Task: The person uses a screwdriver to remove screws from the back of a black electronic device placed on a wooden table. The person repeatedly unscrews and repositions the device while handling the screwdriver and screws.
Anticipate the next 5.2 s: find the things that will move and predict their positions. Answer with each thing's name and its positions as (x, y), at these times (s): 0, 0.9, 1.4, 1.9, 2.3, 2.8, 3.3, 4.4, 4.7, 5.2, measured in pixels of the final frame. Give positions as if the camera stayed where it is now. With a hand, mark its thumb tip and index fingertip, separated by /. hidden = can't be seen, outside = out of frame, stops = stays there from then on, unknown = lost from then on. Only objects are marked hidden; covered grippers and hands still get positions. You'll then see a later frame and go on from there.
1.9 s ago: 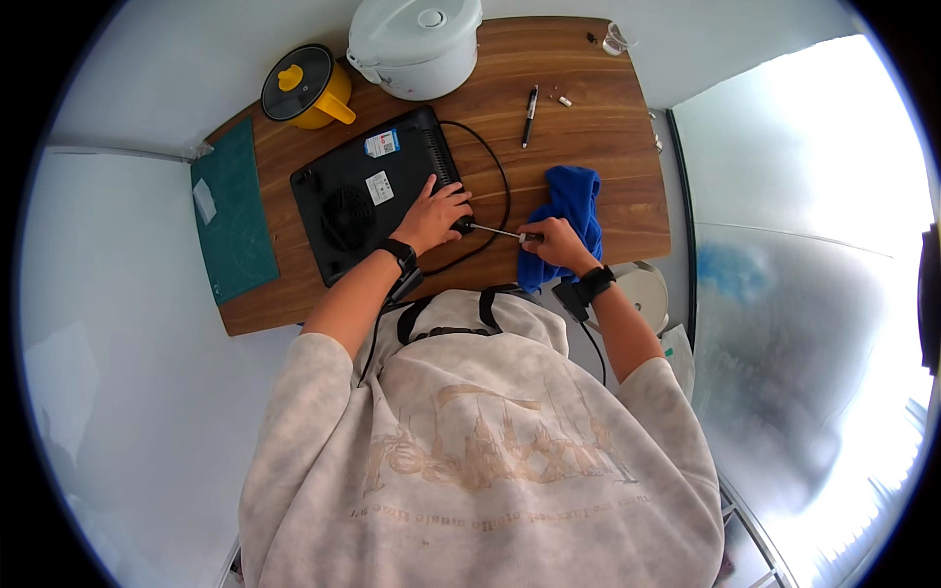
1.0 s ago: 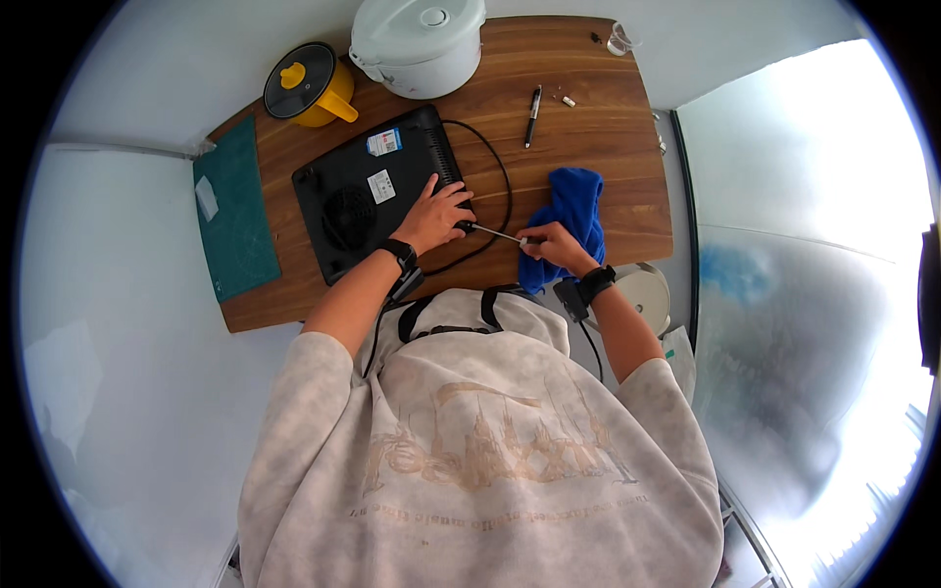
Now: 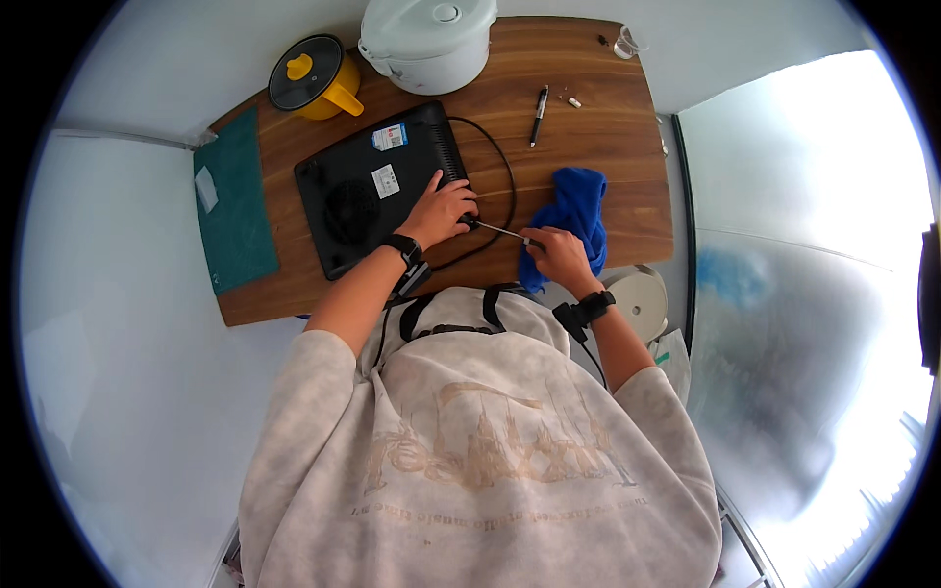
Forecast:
screwdriver: (525, 240) (524, 233) (524, 235) (520, 250) (522, 243) (518, 243) (510, 238) (483, 214) (487, 219) (477, 219)
right hand: (532, 248)/(522, 233) (531, 241)/(517, 227) (529, 243)/(516, 228) (523, 256)/(513, 243) (527, 252)/(521, 239) (526, 252)/(516, 236) (527, 256)/(513, 237) (476, 204)/(484, 198) (485, 207)/(503, 202) (472, 228)/(478, 205)

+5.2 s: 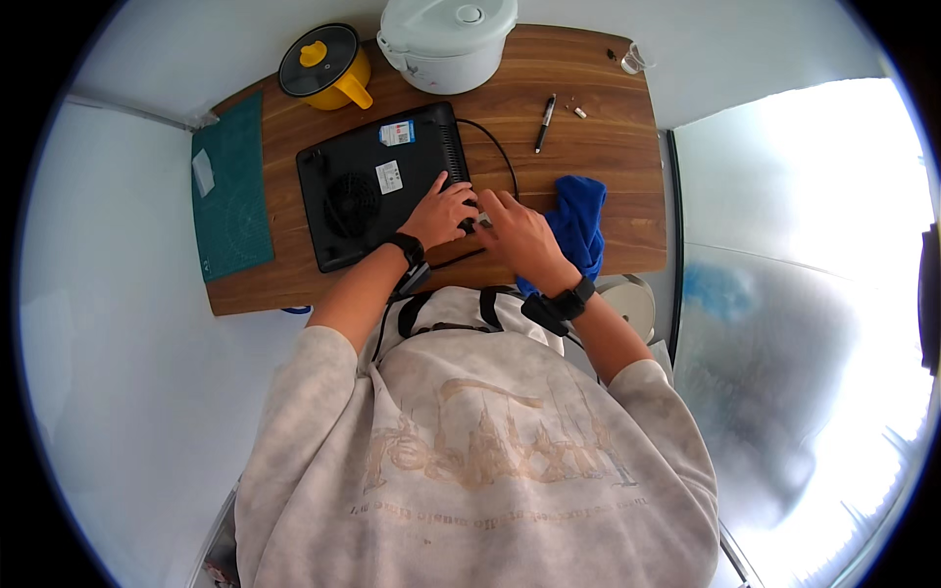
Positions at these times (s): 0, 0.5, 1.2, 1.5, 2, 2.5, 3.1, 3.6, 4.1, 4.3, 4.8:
black induction cooker: (385, 181) (385, 181) (385, 181) (383, 191) (380, 197) (362, 203) (362, 203) (362, 203) (392, 194) (400, 199) (399, 213)
screwdriver: (484, 219) (497, 224) (499, 238) (491, 264) (439, 310) (375, 305) (365, 307) (391, 291) (458, 266) (466, 265) (483, 264)
left hand: (461, 231)/(473, 217) (394, 226)/(398, 218) (326, 244)/(334, 248) (341, 243)/(341, 251) (372, 260)/(368, 267) (369, 263)/(368, 267) (368, 263)/(368, 268) (329, 182)/(330, 183) (344, 183)/(341, 158) (339, 201)/(335, 175) (342, 271)/(334, 241)
right hand: (479, 227)/(487, 205) (493, 231)/(506, 217) (498, 238)/(512, 231) (489, 266)/(505, 257) (432, 314)/(447, 303) (380, 320)/(381, 298) (369, 322)/(370, 304) (393, 293)/(403, 285) (447, 260)/(476, 234) (450, 258)/(478, 232) (471, 242)/(484, 215)

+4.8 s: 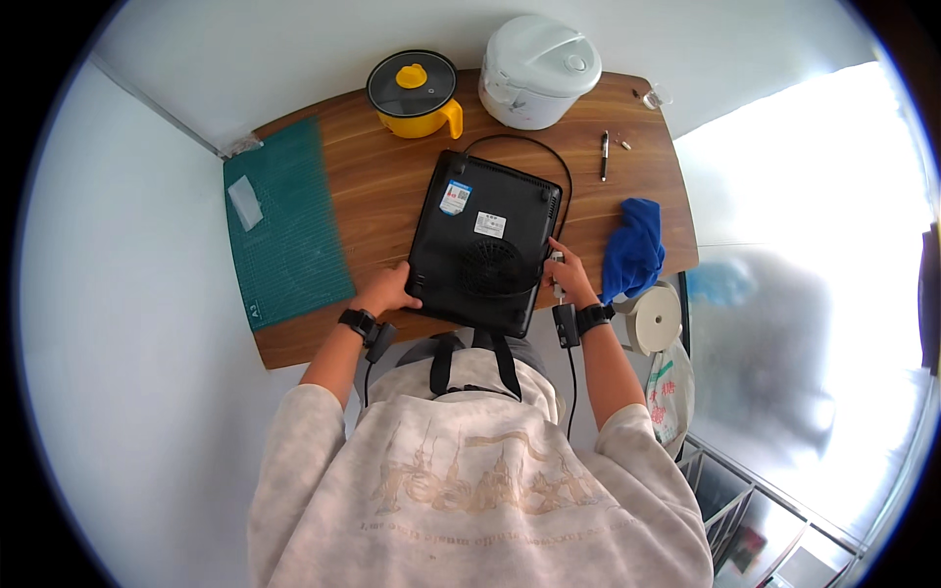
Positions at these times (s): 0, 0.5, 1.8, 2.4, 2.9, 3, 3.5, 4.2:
black induction cooker: (485, 241) (485, 232) (465, 209) (479, 206) stops
screwdriver: (557, 282) (560, 249) (586, 237) (633, 260) (597, 258) stops
left hand: (420, 303)/(403, 274) (444, 322)/(420, 297) (441, 301)/(425, 307) (524, 254)/(514, 250) (509, 264)/(513, 255) stops
right hand: (548, 264)/(550, 238) (547, 235)/(542, 213) (571, 213)/(567, 216) (625, 240)/(634, 243) (605, 258)/(603, 253) stops

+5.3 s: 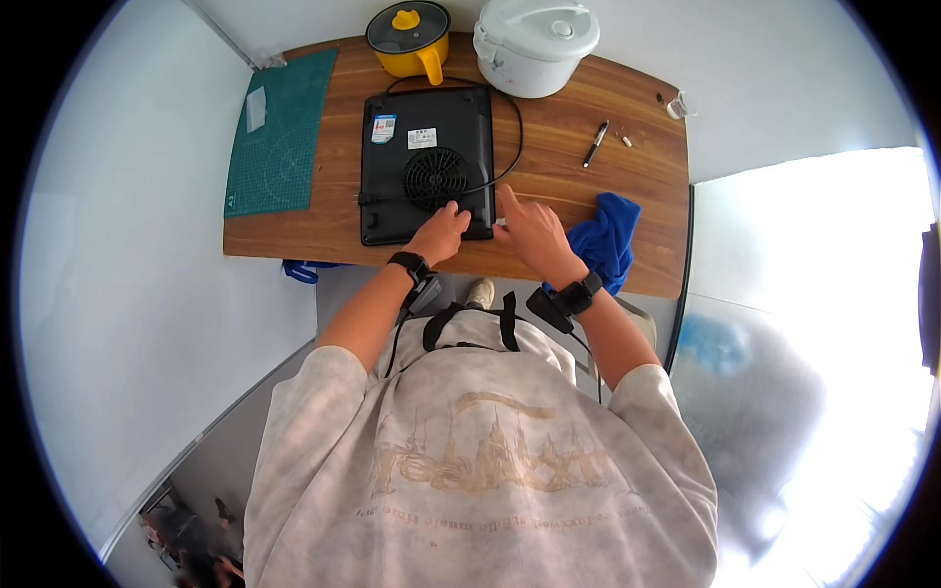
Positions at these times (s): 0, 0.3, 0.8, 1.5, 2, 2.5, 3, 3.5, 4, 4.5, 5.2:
screwdriver: (501, 223) (505, 222) (492, 215) (513, 226) (532, 251) (534, 255) (532, 253) (530, 252) (530, 242) (513, 228) (510, 221)
left hand: (454, 236)/(460, 229) (458, 235)/(461, 228) (459, 234)/(461, 228) (461, 232)/(463, 227) (470, 220)/(466, 207) stops
right hand: (497, 227)/(508, 206) (503, 223)/(514, 212) (492, 222)/(494, 203) (508, 228)/(523, 214) (536, 258)/(544, 247) (538, 265)/(540, 254) (537, 261)/(538, 253) (535, 259)/(537, 252) (531, 243)/(543, 237) (516, 222)/(533, 219) (504, 221)/(519, 212)

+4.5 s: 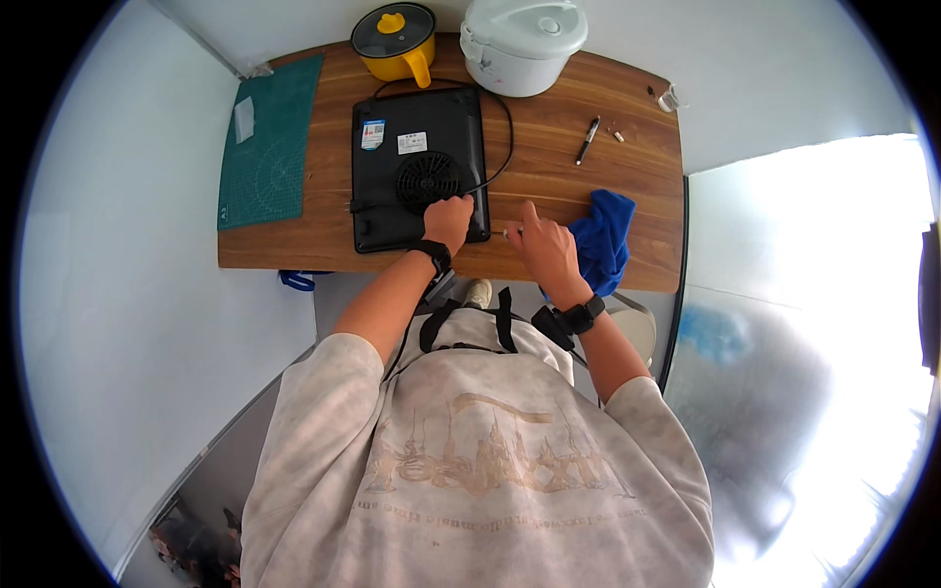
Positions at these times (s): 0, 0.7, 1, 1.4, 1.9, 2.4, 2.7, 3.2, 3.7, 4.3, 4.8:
screwdriver: (509, 232) (506, 225) (512, 237) (520, 253) (529, 253) (529, 254) (529, 255) (526, 258) (516, 259) (508, 253) (508, 243)
right hand: (511, 226)/(528, 222) (499, 226)/(514, 216) (514, 245)/(525, 232) (527, 266)/(526, 248) (535, 259)/(533, 248) (539, 255)/(535, 251) (540, 253)/(534, 255) (535, 257)/(533, 257) (521, 261)/(527, 262) (510, 260)/(518, 257) (514, 249)/(510, 241)

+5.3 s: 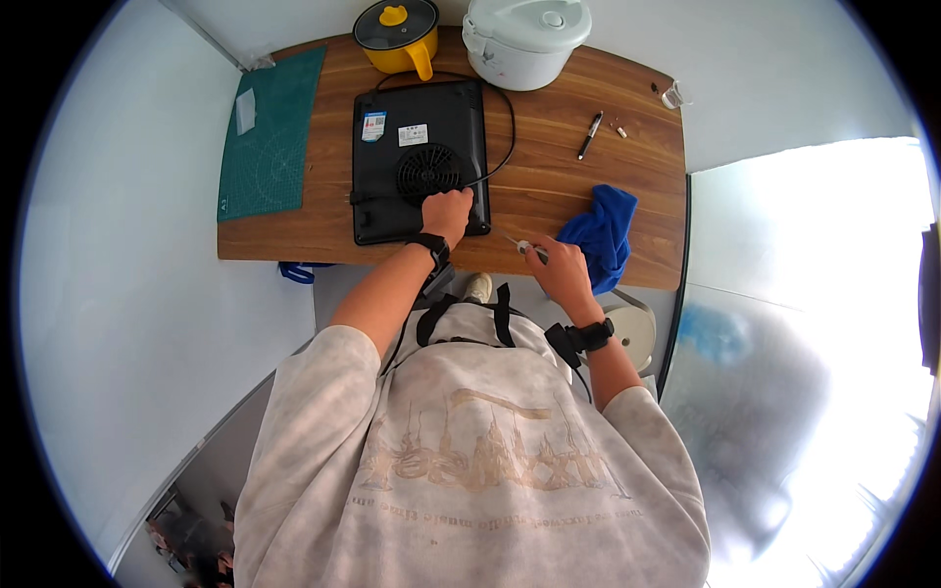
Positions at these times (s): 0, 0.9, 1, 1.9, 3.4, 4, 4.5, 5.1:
screwdriver: (525, 247) (521, 250) (519, 249) (519, 252) (498, 237) (506, 226) (496, 222) (514, 250)
right hand: (530, 251)/(531, 245) (525, 251)/(531, 252) (524, 251)/(530, 252) (525, 253)/(531, 255) (496, 240)/(507, 238) (504, 218)/(520, 215) (492, 226)/(503, 208) (520, 261)/(518, 247)

